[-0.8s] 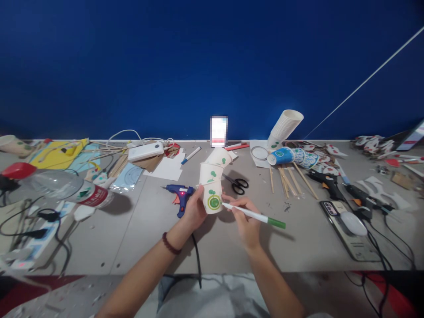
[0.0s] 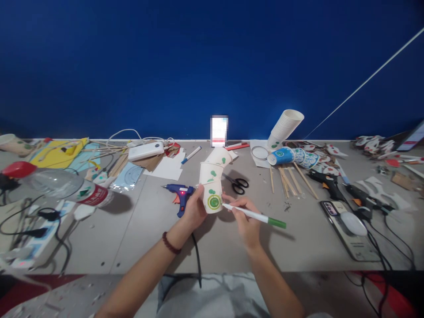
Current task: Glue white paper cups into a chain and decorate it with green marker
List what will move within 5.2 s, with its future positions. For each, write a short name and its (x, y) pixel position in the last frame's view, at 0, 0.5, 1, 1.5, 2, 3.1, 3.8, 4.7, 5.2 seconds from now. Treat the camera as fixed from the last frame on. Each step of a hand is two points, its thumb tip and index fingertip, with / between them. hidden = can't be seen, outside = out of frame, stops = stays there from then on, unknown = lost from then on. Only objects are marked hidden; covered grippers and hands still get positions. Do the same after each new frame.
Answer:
chain of white paper cups with green marks: (212, 178) (212, 178) (212, 178) (211, 178) (212, 176) (212, 175) (214, 174) (207, 171) (199, 171)
white marker with green cap: (254, 216) (254, 214) (255, 215) (253, 215) (255, 215) (250, 215) (245, 218) (315, 220) (354, 211)
left hand: (203, 183)/(217, 184) (203, 183)/(217, 184) (203, 183)/(216, 183) (206, 184)/(217, 185) (205, 183)/(212, 181) (201, 183)/(215, 180) (222, 199)/(195, 170) (216, 192)/(190, 167) (196, 180)/(204, 176)
right hand: (231, 207)/(232, 209) (231, 207)/(233, 209) (232, 207)/(232, 210) (234, 205)/(233, 205) (238, 204)/(237, 201) (234, 205)/(230, 202) (226, 207)/(237, 197) (296, 196)/(317, 202) (333, 186)/(347, 192)

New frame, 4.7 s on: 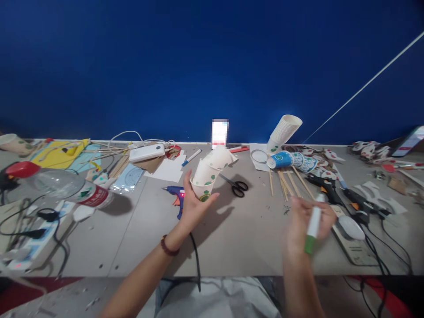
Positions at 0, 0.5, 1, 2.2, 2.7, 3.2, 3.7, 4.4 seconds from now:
chain of white paper cups with green marks: (207, 173) (200, 173) (204, 176) (199, 178) stops
white marker with green cap: (314, 223) (352, 215) (253, 215) (272, 203) (250, 220) (246, 214) (241, 217) (243, 218)
left hand: (216, 194)/(190, 170) (197, 182)/(204, 179) (202, 186)/(215, 182) (200, 186)/(211, 183) (202, 185)/(215, 184) (205, 189)/(216, 188) stops
right hand: (295, 199)/(315, 206) (331, 190)/(345, 196) (234, 202)/(235, 191) (254, 187)/(265, 186) (239, 207)/(229, 199) (229, 206)/(231, 206) (224, 210)/(226, 209) (226, 209)/(227, 209)

